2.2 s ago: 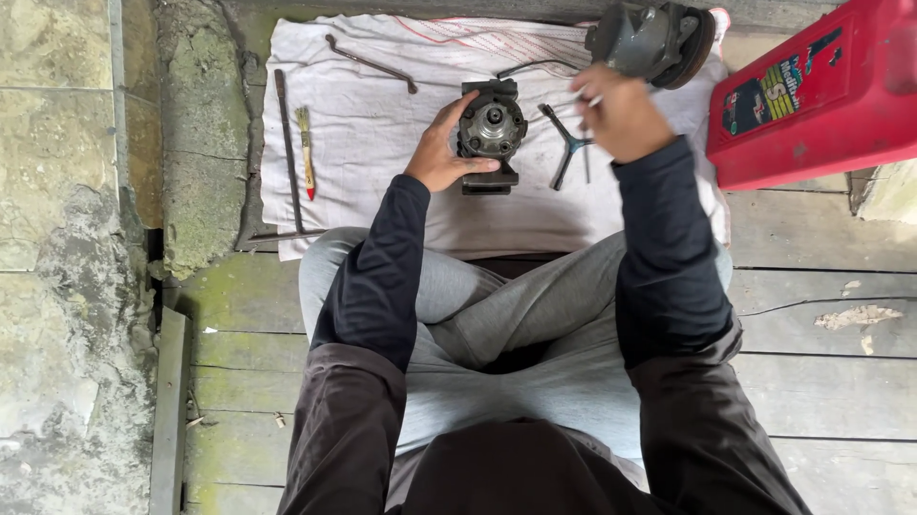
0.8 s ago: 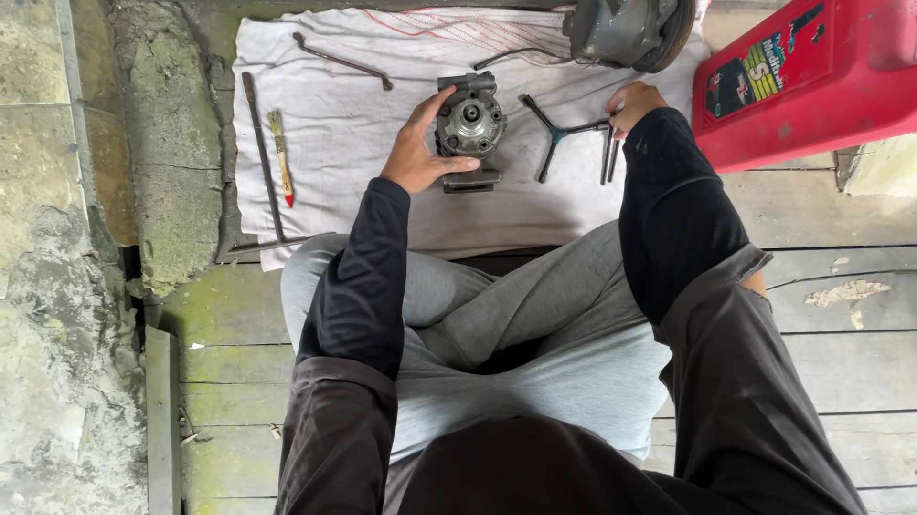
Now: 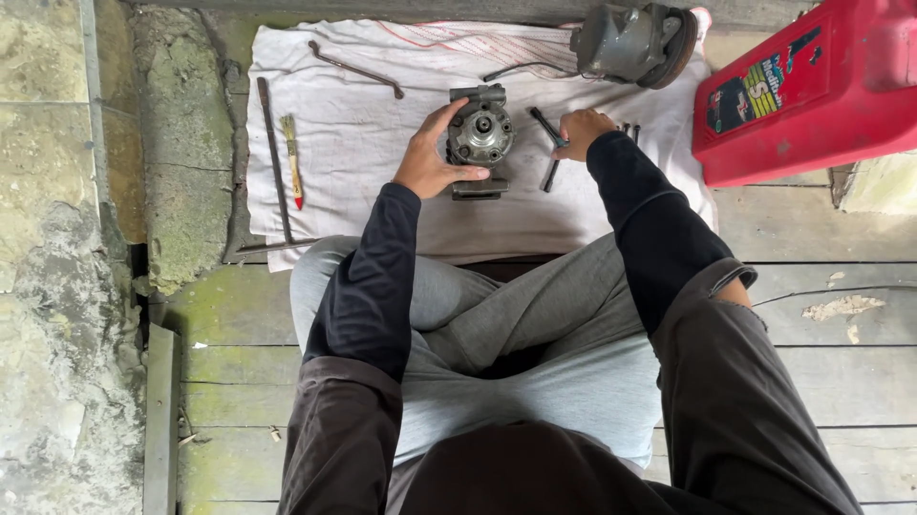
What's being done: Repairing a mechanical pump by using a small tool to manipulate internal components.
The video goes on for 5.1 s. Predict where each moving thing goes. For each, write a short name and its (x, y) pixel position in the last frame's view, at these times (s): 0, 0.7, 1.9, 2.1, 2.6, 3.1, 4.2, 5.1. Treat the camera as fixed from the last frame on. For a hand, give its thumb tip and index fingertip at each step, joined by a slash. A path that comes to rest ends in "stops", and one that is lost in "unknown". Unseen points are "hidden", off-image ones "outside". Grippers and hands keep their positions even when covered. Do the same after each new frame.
Y-shaped socket wrench: (562, 145) (571, 81) (480, 104) (477, 106) (478, 105) (474, 106) (518, 97) (522, 114)
left hand: (492, 174)/(467, 96) (492, 173)/(473, 95) (489, 178)/(459, 102) (491, 178)/(465, 91) (490, 175)/(458, 101) (462, 170)/(468, 78) (483, 171)/(437, 86) (480, 176)/(440, 93)
right hand: (554, 155)/(566, 140) (576, 75)/(574, 70) (483, 117)/(465, 91) (483, 121)/(460, 98) (482, 122)/(464, 92) (481, 128)/(467, 106) (520, 122)/(496, 110) (520, 113)/(518, 89)

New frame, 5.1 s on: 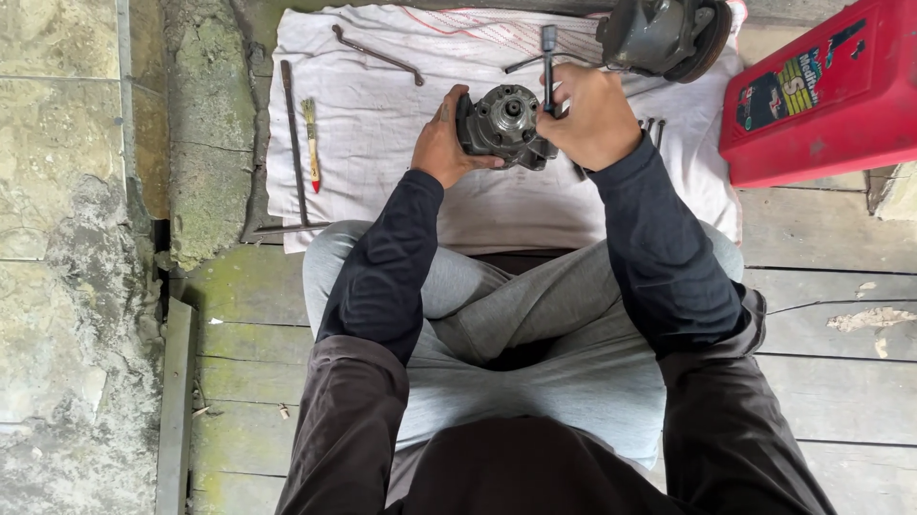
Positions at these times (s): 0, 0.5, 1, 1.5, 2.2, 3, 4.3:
Y-shaped socket wrench: (550, 106) (530, 105) (547, 106) (548, 104) (536, 107) (546, 104) (552, 108)
right hand: (546, 109)/(545, 85) (560, 123)/(525, 111) (556, 124)/(550, 114) (568, 116)/(542, 121) (555, 112)/(529, 118) (566, 102)/(543, 115) (572, 111)/(529, 111)

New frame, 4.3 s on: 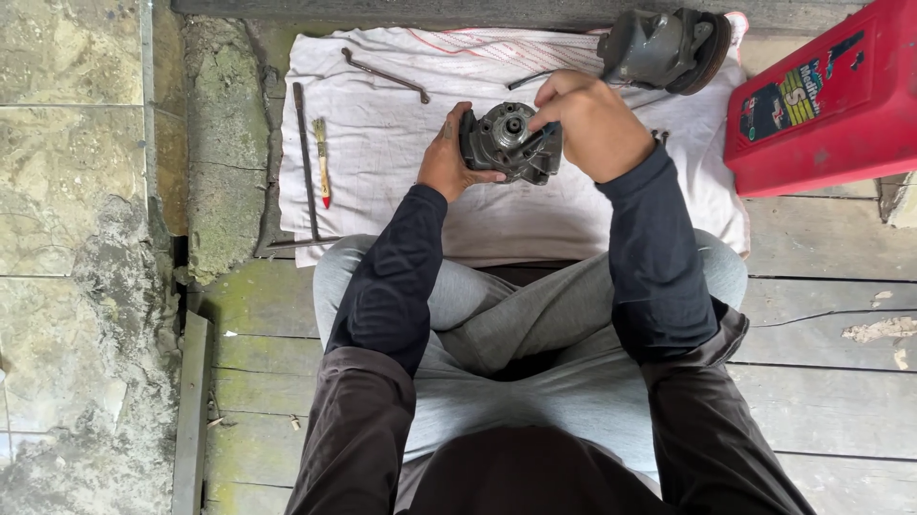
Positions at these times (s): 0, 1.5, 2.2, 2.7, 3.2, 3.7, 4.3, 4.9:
Y-shaped socket wrench: (555, 120) (536, 125) (544, 133) (543, 128) (550, 131) (544, 131) (546, 125) (550, 121)
right hand: (574, 122)/(531, 123) (543, 112)/(548, 91) (542, 146)/(539, 111) (538, 146)/(557, 90) (525, 133)/(559, 98) (559, 125)/(538, 119) (561, 119)/(536, 117) (537, 140)/(537, 124)

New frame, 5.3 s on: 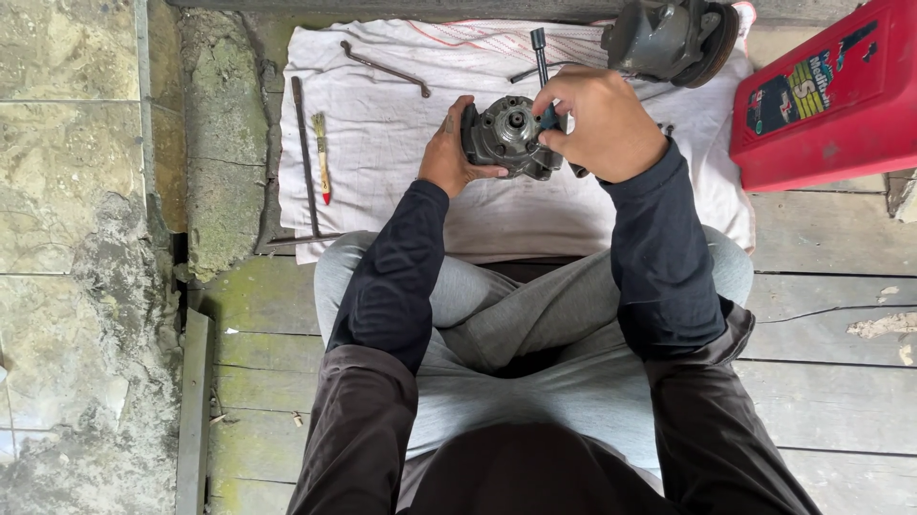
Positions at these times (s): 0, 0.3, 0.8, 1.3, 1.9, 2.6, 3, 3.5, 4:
right hand: (552, 139)/(543, 114) (562, 137)/(545, 105) (571, 111)/(539, 112) (558, 138)/(544, 118) (570, 120)/(544, 114) (584, 118)/(536, 113) (572, 128)/(548, 138) (581, 103)/(548, 113) (580, 115)/(547, 122)

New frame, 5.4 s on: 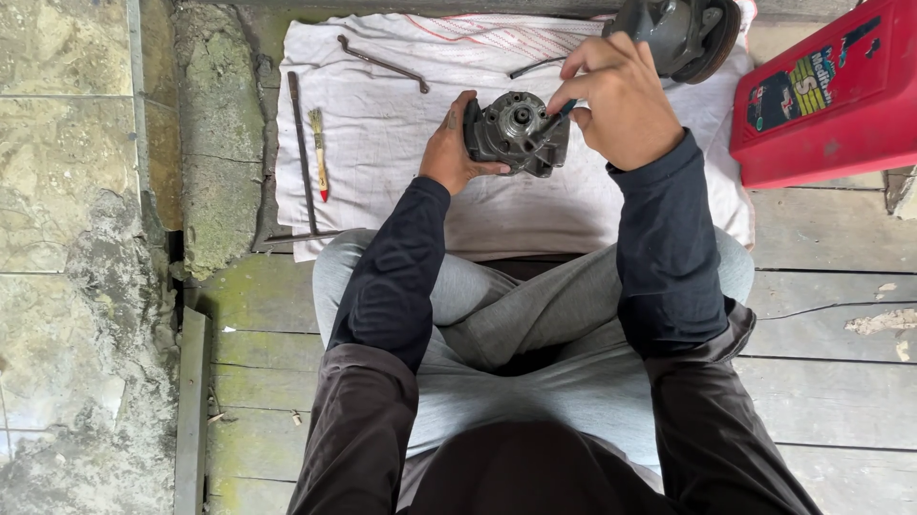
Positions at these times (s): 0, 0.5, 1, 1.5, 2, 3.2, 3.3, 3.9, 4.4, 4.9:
Y-shaped socket wrench: (570, 104) (555, 114) (558, 104) (558, 109) (555, 110) (591, 93) (622, 69) (608, 127) (593, 122) (586, 125)
right hand: (585, 109)/(555, 108) (572, 131)/(564, 124) (569, 115)/(554, 120) (581, 111)/(547, 84) (583, 117)/(550, 119) (609, 102)/(589, 76) (644, 83)/(634, 50) (621, 137)/(612, 125) (609, 120)/(597, 110) (537, 151)/(541, 138)

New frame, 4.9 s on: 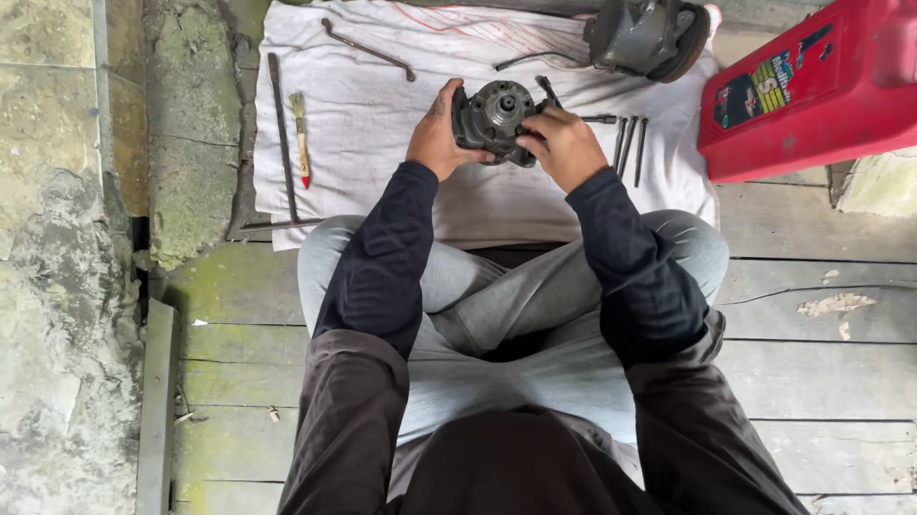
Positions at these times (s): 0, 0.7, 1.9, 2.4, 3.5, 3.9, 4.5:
long steel bolt: hidden (532, 112) (556, 99) (554, 113) (663, 156) (653, 154) (661, 134)
left hand: (489, 166)/(460, 80) (491, 167)/(459, 82) (491, 166)/(460, 82) (491, 165)/(460, 82) (495, 164)/(463, 83) (495, 164)/(463, 83) (503, 154)/(466, 77)
right hand: (524, 140)/(528, 128) (537, 111)/(533, 100) (603, 62)/(596, 55) (608, 62)/(599, 60) (676, 124)/(674, 120) (669, 116)/(672, 118) (566, 132)/(582, 109)

